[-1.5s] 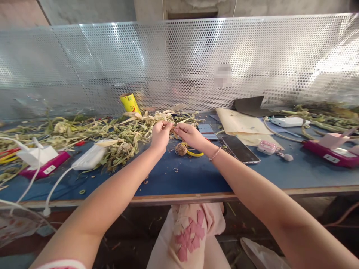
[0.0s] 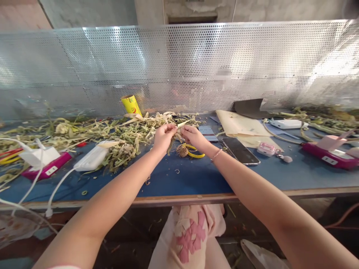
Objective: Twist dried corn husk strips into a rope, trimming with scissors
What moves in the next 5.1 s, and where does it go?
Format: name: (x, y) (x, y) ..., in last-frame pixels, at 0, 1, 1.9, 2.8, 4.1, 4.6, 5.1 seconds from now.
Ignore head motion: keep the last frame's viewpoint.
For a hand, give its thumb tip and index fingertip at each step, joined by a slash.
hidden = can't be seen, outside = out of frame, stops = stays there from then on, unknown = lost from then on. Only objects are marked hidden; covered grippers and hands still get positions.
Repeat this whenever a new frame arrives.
left hand: (179, 128)/(176, 128) (185, 135)/(180, 131) (180, 129)/(179, 132) (176, 128)/(174, 131) (177, 128)/(176, 130) (183, 133)/(181, 132) (182, 134)/(182, 134)

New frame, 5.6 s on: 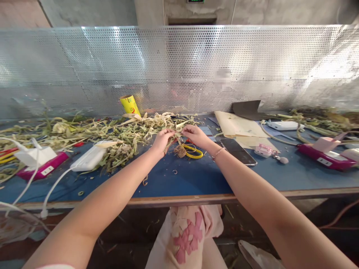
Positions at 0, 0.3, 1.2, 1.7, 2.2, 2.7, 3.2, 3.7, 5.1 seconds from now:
small bundle of dried husk strips: (176, 137) (176, 139) (175, 139) (177, 140) (176, 142) (175, 141) (174, 141) (177, 141) (185, 137)
right hand: (182, 131)/(185, 135) (182, 134)/(183, 136) (181, 132)/(182, 134) (181, 131)/(181, 131) (181, 133)/(180, 134) (178, 135)/(179, 136) (178, 135)/(178, 137) (180, 134)/(180, 134) (181, 130)/(183, 132)

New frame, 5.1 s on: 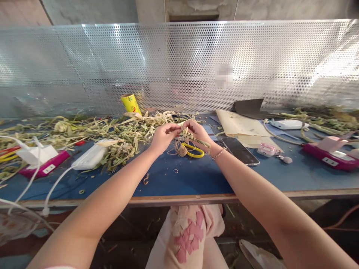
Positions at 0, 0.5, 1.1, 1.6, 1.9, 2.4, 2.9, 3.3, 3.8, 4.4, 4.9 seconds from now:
small bundle of dried husk strips: (186, 136) (190, 134) (189, 132) (188, 131) (188, 132) (187, 134) (181, 136) (182, 137) (180, 136) (179, 137) (177, 135)
left hand: (182, 131)/(181, 130) (184, 133)/(181, 132) (184, 133)/(180, 134) (184, 132)/(180, 134) (184, 133)/(180, 135) (183, 135)/(179, 137) (181, 135)/(179, 136) (181, 131)/(179, 132) (182, 129)/(178, 132) (178, 130)/(178, 132) (174, 129)/(174, 132)
right hand: (182, 128)/(185, 130) (182, 134)/(186, 134) (180, 135)/(185, 132) (180, 138)/(184, 133) (183, 136)/(185, 133) (199, 118)/(191, 131) (182, 137)/(181, 139) (182, 134)/(183, 136) (181, 129)/(182, 131) (181, 130)/(182, 132) (180, 132)/(181, 132)

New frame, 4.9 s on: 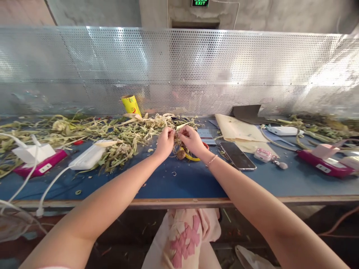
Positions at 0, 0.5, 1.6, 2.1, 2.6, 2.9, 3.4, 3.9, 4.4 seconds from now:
right hand: (179, 135)/(180, 135) (177, 137)/(180, 140) (181, 133)/(183, 137) (176, 140)/(183, 145) (183, 130)/(185, 135) (185, 127)/(184, 130) (182, 131)/(177, 124) (182, 132)/(179, 124) (178, 137)/(184, 143)

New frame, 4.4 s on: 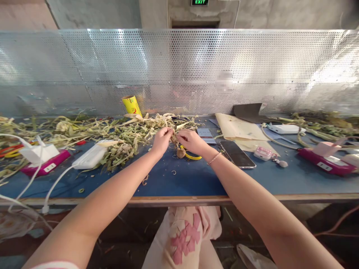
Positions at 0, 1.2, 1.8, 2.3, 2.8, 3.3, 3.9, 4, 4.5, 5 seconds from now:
small bundle of dried husk strips: (174, 137) (177, 131) (179, 133) (177, 132) (178, 132) (180, 131) (181, 132) (182, 132) (179, 130) (178, 130)
left hand: (173, 130)/(172, 135) (180, 134)/(172, 128) (178, 134)/(176, 132) (178, 134)/(176, 132) (180, 135)/(178, 132) (181, 134)/(181, 130) (180, 135)/(180, 128) (181, 135)/(180, 129) (178, 132)/(176, 128) (178, 132)/(176, 128)
right hand: (178, 137)/(183, 142) (184, 126)/(186, 133) (185, 130)/(183, 123) (181, 133)/(180, 129) (183, 132)/(181, 134) (182, 130)/(181, 133) (183, 131)/(186, 131) (184, 131)/(188, 130) (183, 129)/(184, 129) (180, 129)/(183, 131)

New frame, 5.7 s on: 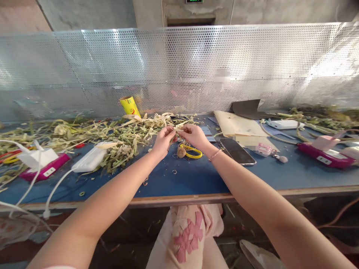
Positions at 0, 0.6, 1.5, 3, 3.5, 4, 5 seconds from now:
small bundle of dried husk strips: (176, 131) (175, 132) hidden (155, 130) (158, 131) stops
scissors with yellow and red handles: (192, 152) (192, 152) (192, 152) (182, 138) stops
right hand: (177, 132)/(181, 134) (179, 132)/(182, 135) (191, 139)/(193, 141) (183, 139)/(188, 136) (184, 140)/(187, 139) (183, 141)/(186, 141) (183, 138)/(186, 140)

